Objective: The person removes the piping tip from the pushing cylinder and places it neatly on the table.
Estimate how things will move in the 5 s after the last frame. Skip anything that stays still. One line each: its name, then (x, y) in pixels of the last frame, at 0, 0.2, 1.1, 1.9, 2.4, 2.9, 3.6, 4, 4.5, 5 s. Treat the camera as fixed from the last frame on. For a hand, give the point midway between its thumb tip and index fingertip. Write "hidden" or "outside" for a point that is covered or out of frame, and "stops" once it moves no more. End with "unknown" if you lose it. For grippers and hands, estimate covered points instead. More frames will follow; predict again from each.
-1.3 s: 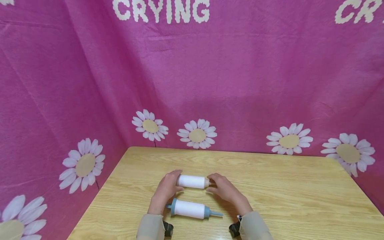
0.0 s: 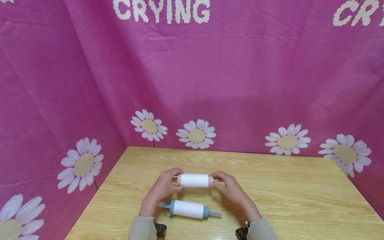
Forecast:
white piping syringe with pink plunger: (194, 180) (196, 181) (210, 182) (225, 184) (228, 184) (228, 184) (227, 183) (225, 183) stops
pink screw ring: (211, 181) (212, 181) (227, 183) (243, 185) (247, 186) (246, 186) (245, 185) stops
long pink piping tip: (218, 181) (220, 181) (235, 184) (251, 186) (254, 187) (254, 186) stops
left hand: (187, 178) (188, 178) (202, 179) (215, 181) (219, 181) (218, 181) stops
right hand: (211, 178) (212, 179) (227, 180) (241, 182) (245, 182) (247, 182) (243, 183) (242, 182) (246, 181) (242, 183)

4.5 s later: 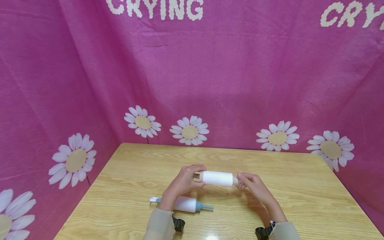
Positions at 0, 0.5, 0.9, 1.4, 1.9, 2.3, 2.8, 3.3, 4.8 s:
white piping syringe with pink plunger: (217, 178) (216, 178) (215, 178) (214, 178) (215, 179) (214, 179) (213, 179) (213, 179) (209, 183)
left hand: (209, 175) (208, 176) (208, 176) (207, 176) (207, 176) (206, 176) (205, 177) (205, 177) (202, 180)

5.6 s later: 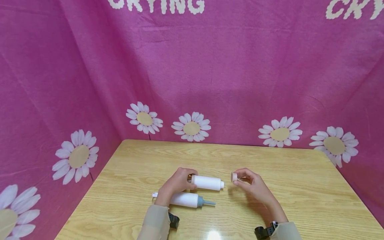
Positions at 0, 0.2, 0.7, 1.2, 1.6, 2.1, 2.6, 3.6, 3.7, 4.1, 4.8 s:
pink screw ring: (235, 177) (234, 177) (234, 177) (232, 178) (227, 179) (221, 181) (219, 181) (220, 183) stops
long pink piping tip: (242, 179) (242, 179) (242, 179) (239, 178) (234, 180) (229, 182) (226, 181) (225, 183) (225, 184) (223, 184) (217, 182)
left hand: (201, 180) (200, 180) (201, 176) (207, 171) (217, 175) (221, 179) (220, 178) stops
right hand: (234, 175) (234, 175) (234, 175) (232, 175) (227, 176) (222, 180) (229, 175) (227, 180) (227, 181) (226, 182) (220, 180)

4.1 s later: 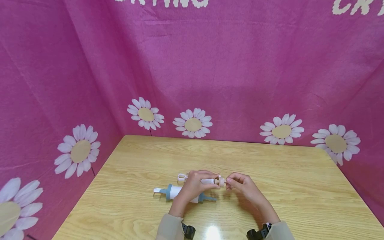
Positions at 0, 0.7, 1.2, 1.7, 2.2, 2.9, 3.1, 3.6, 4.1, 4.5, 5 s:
pink screw ring: (221, 181) (221, 180) (224, 180) (232, 178) (242, 179) (261, 181) (266, 181) (274, 183) (276, 182) (276, 182) (277, 185)
long pink piping tip: (224, 181) (218, 179) (216, 178) (216, 177) (221, 178) (235, 181) (238, 182) (245, 183) (246, 183) stops
left hand: (220, 179) (219, 177) (215, 176) (216, 175) (222, 176) (234, 179) (238, 179) (245, 179) stops
right hand: (227, 178) (221, 176) (224, 176) (232, 174) (242, 175) (259, 177) (265, 177) (274, 179) (275, 178) (274, 178) (274, 181)

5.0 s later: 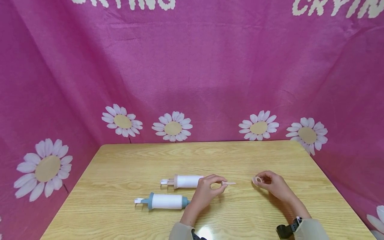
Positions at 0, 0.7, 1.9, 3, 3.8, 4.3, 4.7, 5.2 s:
left hand: (228, 180) (229, 181) (234, 183) (231, 184) (232, 179) (228, 175) (218, 176) (203, 179)
right hand: (254, 177) (255, 180) (255, 179) (255, 180) (255, 178) (248, 174) (235, 174) (218, 177)

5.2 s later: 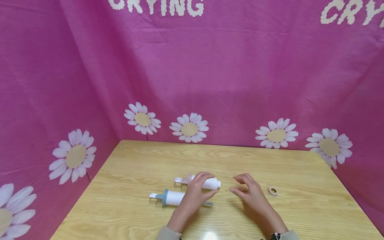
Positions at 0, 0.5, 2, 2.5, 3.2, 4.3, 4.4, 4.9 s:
white piping syringe with blue plunger: (180, 199) (180, 199) (182, 199) (186, 195) (201, 195) (219, 197) stops
left hand: (217, 181) (192, 186) (174, 194) (177, 191) (190, 191) (207, 192) stops
right hand: (232, 181) (213, 187) (200, 197) (207, 193) (221, 193) (239, 195) stops

